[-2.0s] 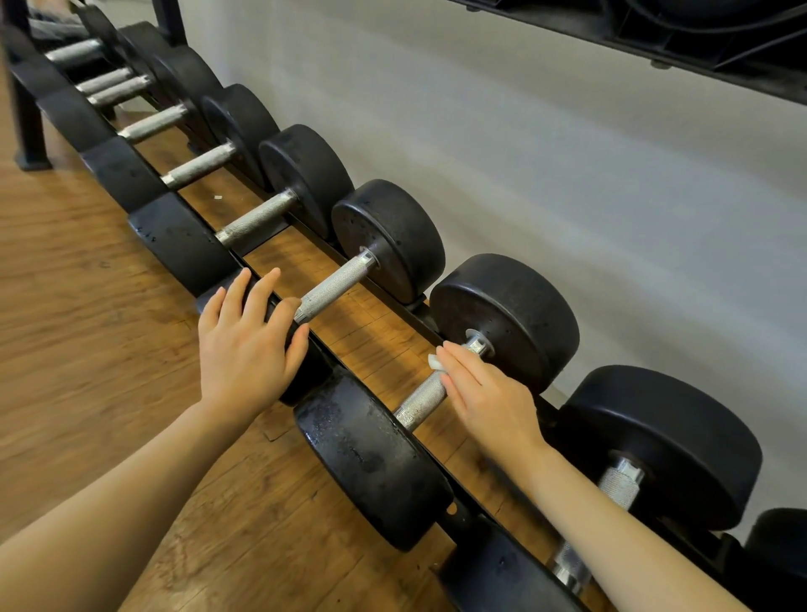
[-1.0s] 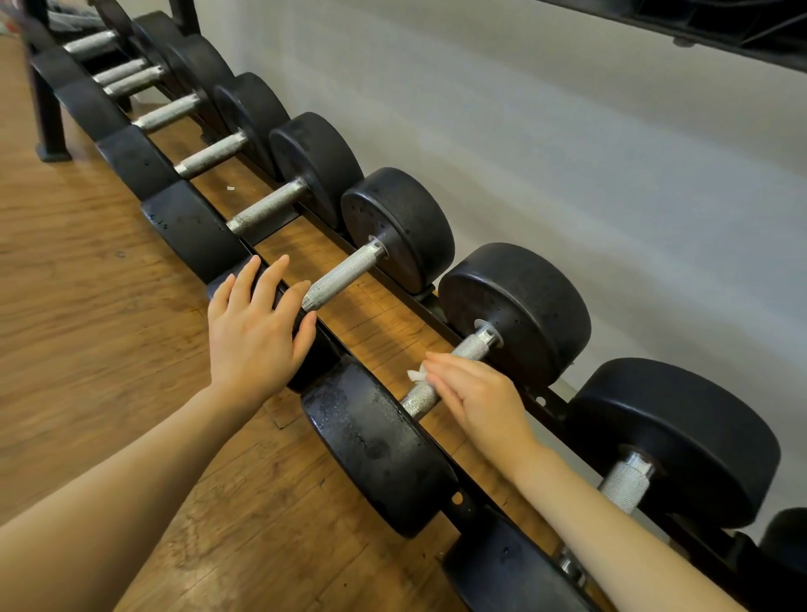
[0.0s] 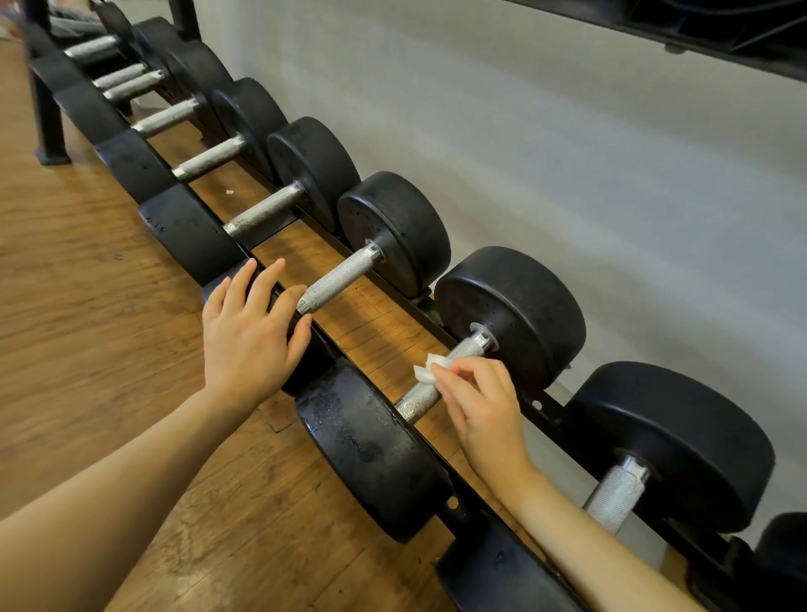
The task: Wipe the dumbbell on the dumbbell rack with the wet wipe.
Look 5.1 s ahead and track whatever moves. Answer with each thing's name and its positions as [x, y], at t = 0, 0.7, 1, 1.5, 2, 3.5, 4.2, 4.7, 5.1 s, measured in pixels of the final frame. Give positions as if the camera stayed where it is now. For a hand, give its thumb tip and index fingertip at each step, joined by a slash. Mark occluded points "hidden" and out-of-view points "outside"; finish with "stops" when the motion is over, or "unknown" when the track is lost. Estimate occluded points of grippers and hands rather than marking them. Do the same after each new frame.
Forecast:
white wet wipe: [431, 370] [431, 375] [436, 374] [420, 391] [443, 385] [420, 396] [408, 389] [394, 403] [401, 391]
right hand: [439, 385]/[436, 361] [442, 395]/[435, 373] [446, 391]/[439, 371] [429, 408]/[421, 393] [447, 398]/[440, 379] [426, 410]/[421, 394] [417, 402]/[406, 383] [409, 403]/[392, 383] [417, 392]/[403, 384]

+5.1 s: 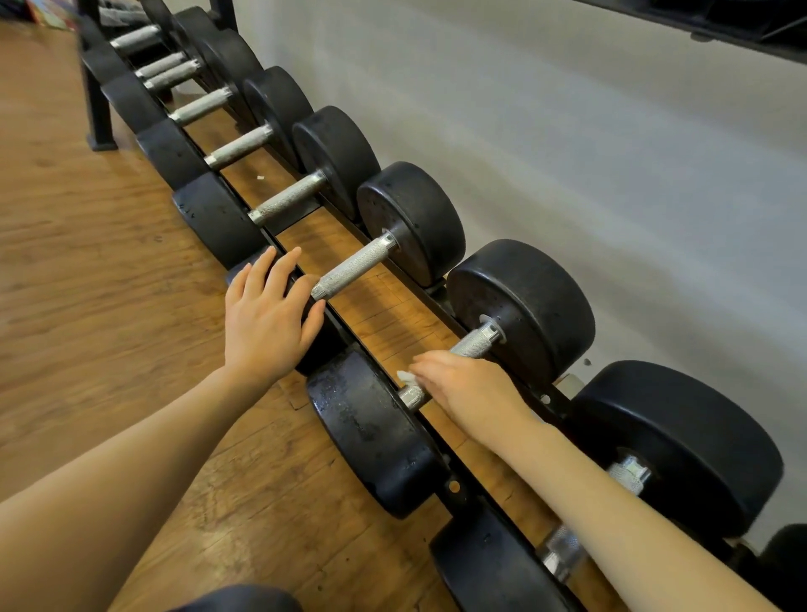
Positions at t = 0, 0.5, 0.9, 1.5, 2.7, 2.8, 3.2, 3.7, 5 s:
white wet wipe: [407, 377] [400, 393] [408, 391] [439, 357] [319, 387] [323, 392] [313, 379] [316, 404] [358, 247]
left hand: [317, 296]/[306, 278] [316, 295]/[306, 278] [316, 295]/[306, 277] [316, 297]/[306, 279] [316, 306]/[312, 279] [315, 307]/[314, 280] [316, 307]/[314, 280] [316, 307]/[316, 281] [302, 260]/[300, 257]
right hand: [422, 379]/[410, 371] [423, 410]/[399, 381] [436, 410]/[410, 376] [455, 364]/[447, 349] [328, 395]/[327, 384] [336, 413]/[329, 396] [316, 373]/[315, 366] [327, 404]/[317, 391] [360, 267]/[366, 246]

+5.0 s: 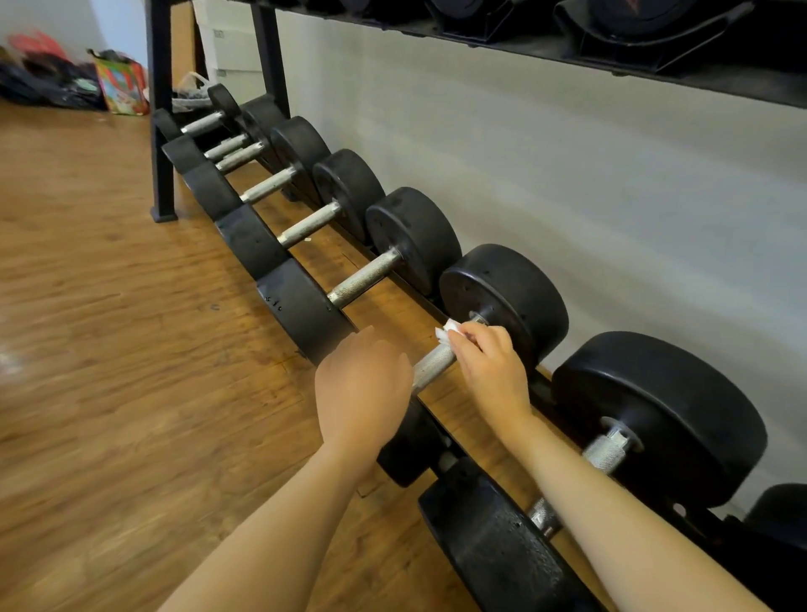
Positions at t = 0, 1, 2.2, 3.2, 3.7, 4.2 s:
white wet wipe: [448, 333] [445, 331] [461, 324] [466, 323] [468, 325] [472, 327]
right hand: [451, 355]/[455, 331] [431, 357]/[452, 314] [466, 356]/[473, 327] [456, 359]/[461, 334] [464, 333]/[460, 327] [470, 342]/[473, 329]

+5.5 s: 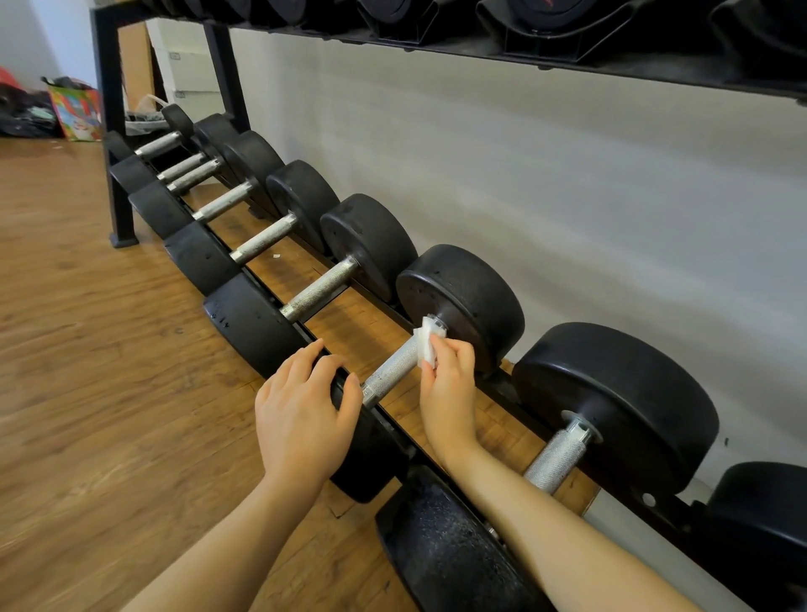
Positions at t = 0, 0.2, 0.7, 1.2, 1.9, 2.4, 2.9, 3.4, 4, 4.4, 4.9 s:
white wet wipe: [427, 338] [424, 342] [422, 344] [410, 355] [401, 349] [408, 344] [407, 362] [409, 357] [394, 350] [382, 356] [389, 349]
right hand: [425, 360]/[431, 333] [426, 359]/[430, 333] [427, 350]/[423, 339] [420, 358]/[417, 340] [398, 367]/[398, 340] [407, 370]/[408, 346] [408, 368]/[402, 354] [411, 367]/[404, 349] [396, 368]/[390, 355] [392, 382]/[378, 357] [398, 379]/[385, 347]

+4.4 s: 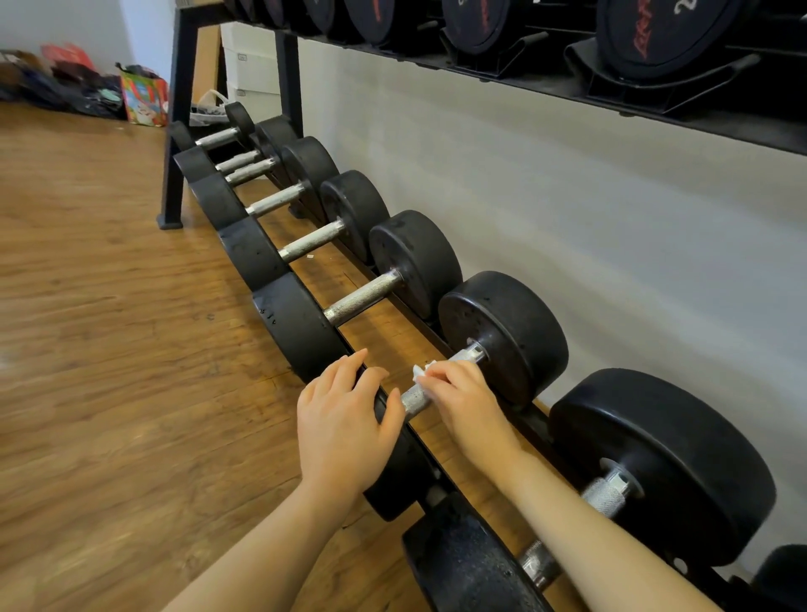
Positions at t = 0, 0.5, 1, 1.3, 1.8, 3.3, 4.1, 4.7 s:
white wet wipe: [420, 374] [427, 368] [411, 381] [417, 378] [398, 393] [404, 386] [397, 400] [414, 383]
left hand: [395, 389]/[386, 380] [395, 389]/[384, 379] [394, 389]/[382, 376] [394, 390]/[373, 362] [384, 413]/[361, 368] stops
right hand: [426, 401]/[416, 374] [432, 399]/[423, 365] [428, 407]/[413, 380] [427, 395]/[414, 374] [413, 409]/[399, 396] [418, 408]/[400, 379] [418, 426]/[392, 384] [445, 416]/[405, 377]

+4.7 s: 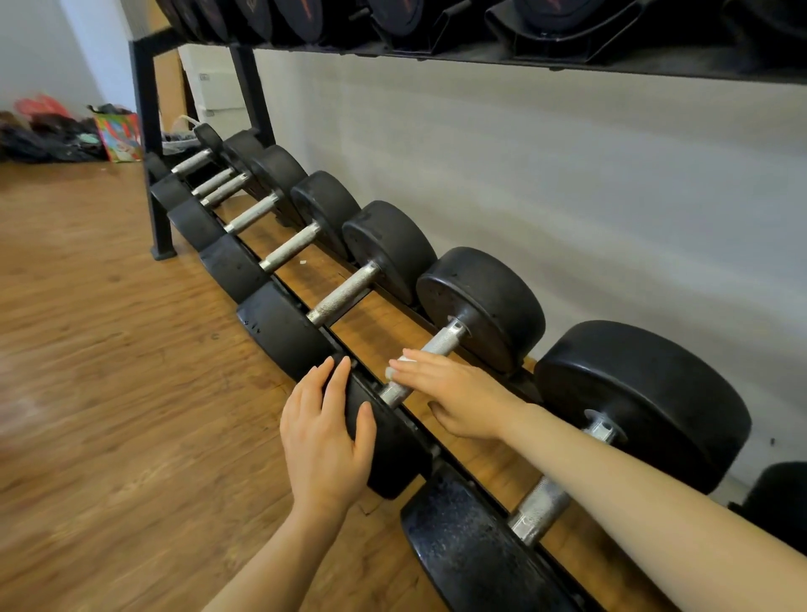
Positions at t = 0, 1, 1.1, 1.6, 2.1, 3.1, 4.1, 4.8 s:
white wet wipe: [398, 367] [393, 373] [392, 373] [391, 379] [389, 384] [404, 374] [415, 366] [322, 132]
left hand: [362, 400]/[344, 361] [363, 401]/[344, 362] [363, 401]/[344, 361] [364, 401]/[345, 362] [362, 402]/[344, 361] [362, 401]/[343, 362] [362, 400]/[342, 360] [131, 53]/[156, 59]
right hand: [434, 393]/[389, 362] [398, 388]/[393, 377] [396, 389]/[392, 379] [396, 392]/[390, 381] [395, 394]/[389, 381] [409, 385]/[404, 380] [423, 377]/[417, 366] [333, 136]/[325, 144]

